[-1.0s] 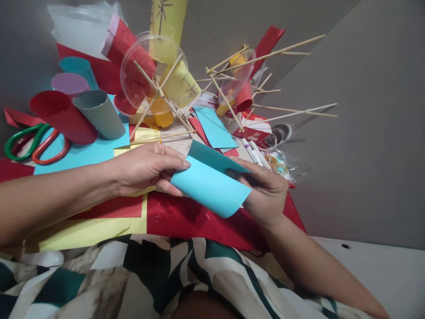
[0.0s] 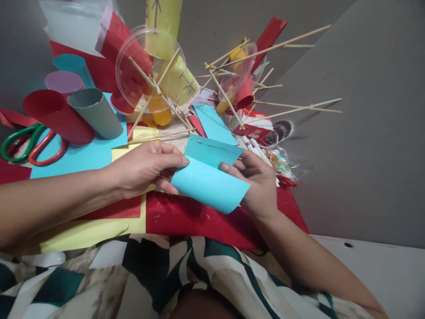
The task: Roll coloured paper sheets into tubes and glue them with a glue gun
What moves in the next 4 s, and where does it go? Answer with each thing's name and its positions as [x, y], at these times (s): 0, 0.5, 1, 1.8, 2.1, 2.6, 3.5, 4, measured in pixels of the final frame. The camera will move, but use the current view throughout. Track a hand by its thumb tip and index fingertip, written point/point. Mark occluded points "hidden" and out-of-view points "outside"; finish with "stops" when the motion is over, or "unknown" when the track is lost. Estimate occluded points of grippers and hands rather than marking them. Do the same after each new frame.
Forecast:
light blue paper sheet: [210, 178] [215, 180] [207, 180] [208, 185] [208, 184] [208, 184] [205, 184] [206, 188]
left hand: [191, 162]/[183, 170] [179, 172]/[197, 168] [160, 179]/[183, 181] [167, 183]/[189, 179] [168, 180]/[195, 173] [168, 183]/[199, 169] [170, 173]/[181, 170] [163, 193]/[178, 177]
right hand: [219, 165]/[221, 154] [217, 166]/[217, 152] [218, 169]/[216, 163] [211, 173]/[210, 163] [212, 173]/[210, 166] [212, 174]/[211, 167] [209, 174]/[207, 168] [211, 175]/[209, 171]

